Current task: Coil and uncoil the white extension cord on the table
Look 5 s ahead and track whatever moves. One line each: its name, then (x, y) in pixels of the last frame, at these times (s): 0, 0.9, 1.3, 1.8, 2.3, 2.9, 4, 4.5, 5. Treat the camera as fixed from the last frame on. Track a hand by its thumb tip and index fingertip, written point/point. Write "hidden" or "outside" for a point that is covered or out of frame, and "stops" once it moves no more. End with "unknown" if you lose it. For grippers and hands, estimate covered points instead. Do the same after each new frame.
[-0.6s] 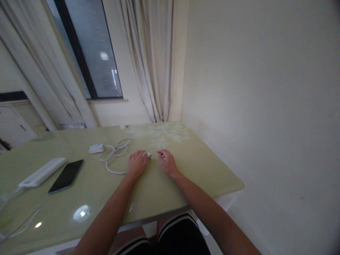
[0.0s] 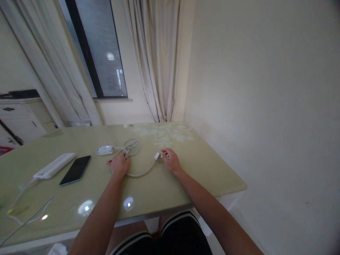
white extension cord with plug and small socket block: (128, 149) (151, 148) (148, 148) (147, 148) (141, 146) (146, 149) (153, 146) stops
left hand: (128, 155)/(127, 156) (157, 158)/(157, 157) (147, 151)/(148, 149) (157, 159)/(158, 152) (139, 150)/(140, 148) (155, 162)/(158, 154) (111, 149)/(115, 145) (103, 155)/(110, 153) (116, 149)/(119, 148)
right hand: (163, 153)/(161, 151) (158, 157)/(158, 158) (160, 156)/(160, 156) (158, 159)/(156, 157) (159, 156)/(158, 148) (155, 162)/(158, 148) (184, 147)/(187, 145) unknown

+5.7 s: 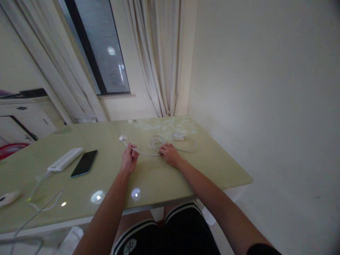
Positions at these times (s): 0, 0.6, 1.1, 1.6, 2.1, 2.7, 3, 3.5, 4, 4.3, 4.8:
white extension cord with plug and small socket block: (157, 145) (160, 144) (158, 144) (161, 145) (160, 147) (160, 147) (159, 148) (158, 149) (159, 150) (160, 151) (162, 151)
left hand: (130, 142)/(135, 147) (152, 149)/(153, 154) (139, 147)/(141, 149) (133, 144)/(137, 146) (143, 148)/(143, 155) (154, 159)/(153, 152) (151, 153)/(151, 154) (143, 148)/(141, 145) (144, 148)/(142, 143) (143, 148)/(144, 145) (146, 152)/(147, 144)
right hand: (159, 156)/(159, 154) (156, 153)/(152, 152) (176, 138)/(172, 140) (187, 134)/(183, 137) (186, 135)/(184, 137) (186, 134)/(184, 137) (185, 133)/(183, 137) (186, 133)/(184, 140) (186, 134)/(186, 141) (189, 133)/(188, 141) (203, 129)/(198, 139)

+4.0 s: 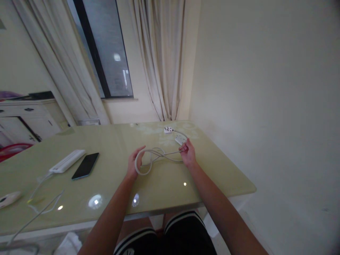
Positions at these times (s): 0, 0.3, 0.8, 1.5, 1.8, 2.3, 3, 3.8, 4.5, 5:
white extension cord with plug and small socket block: (160, 154) (161, 155) (163, 156) (164, 157) (159, 159) (160, 158) (157, 160) (151, 156) (151, 154) (157, 158)
left hand: (145, 152)/(143, 147) (145, 152)/(145, 149) (147, 156)/(149, 148) (154, 156)/(158, 153) (155, 154)/(158, 150) (154, 155)/(155, 149) (156, 156)/(156, 148) (143, 149)/(140, 142) (142, 146)/(144, 141) (156, 146)/(160, 139)
right hand: (187, 138)/(187, 146) (190, 138)/(189, 146) (204, 134)/(199, 144) (217, 103)/(202, 115) (199, 112)/(187, 123) (171, 139)/(166, 146) (157, 148)/(158, 148) (154, 148)/(156, 150) (157, 145)/(159, 146) (159, 144)/(159, 143)

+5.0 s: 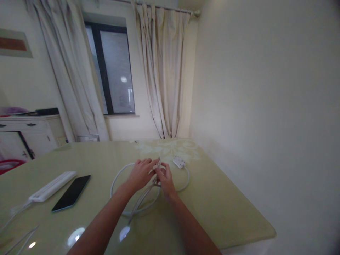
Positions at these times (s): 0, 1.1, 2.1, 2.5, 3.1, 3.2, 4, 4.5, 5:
white extension cord with plug and small socket block: (154, 184) (157, 185) (134, 163) (133, 168) (130, 167) (130, 166) (149, 167) (156, 184) (157, 194)
left hand: (154, 169)/(159, 161) (153, 194)/(155, 195) (138, 161)/(132, 163) (146, 158)/(143, 159) (114, 133)/(118, 136) (111, 130)/(115, 134) (123, 140)/(126, 147) (142, 156)/(144, 159) (143, 172)/(145, 170)
right hand: (157, 167)/(158, 165) (168, 162)/(168, 160) (166, 169)/(164, 176) (135, 202)/(138, 197) (156, 171)/(158, 181) (154, 173)/(157, 183) (159, 168)/(158, 169) (166, 162)/(158, 169) (162, 164)/(157, 170)

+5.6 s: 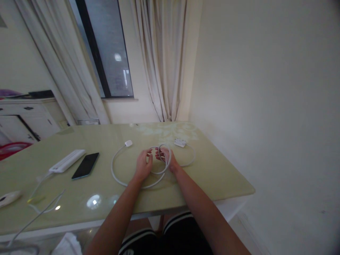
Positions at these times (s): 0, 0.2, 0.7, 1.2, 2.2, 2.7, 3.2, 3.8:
white extension cord with plug and small socket block: (159, 172) (159, 172) (161, 169) (161, 159) (152, 156) (153, 157) (150, 153) (152, 163)
left hand: (152, 155)/(153, 151) (146, 152)/(146, 150) (147, 154)/(152, 152) (155, 155)/(154, 149) (137, 149)/(137, 149) (157, 161)/(156, 166) (128, 149)/(136, 148) (120, 156)/(121, 157)
right hand: (160, 148)/(156, 149) (158, 148)/(158, 149) (165, 142)/(164, 144) (166, 143)/(167, 145) (163, 148)/(157, 149) (160, 149)/(155, 150) (155, 151)/(153, 152) (183, 147)/(184, 144)

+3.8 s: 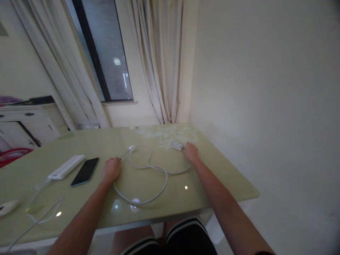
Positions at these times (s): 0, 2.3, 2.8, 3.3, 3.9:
white extension cord with plug and small socket block: (152, 167) hidden hidden (164, 135) (159, 141)

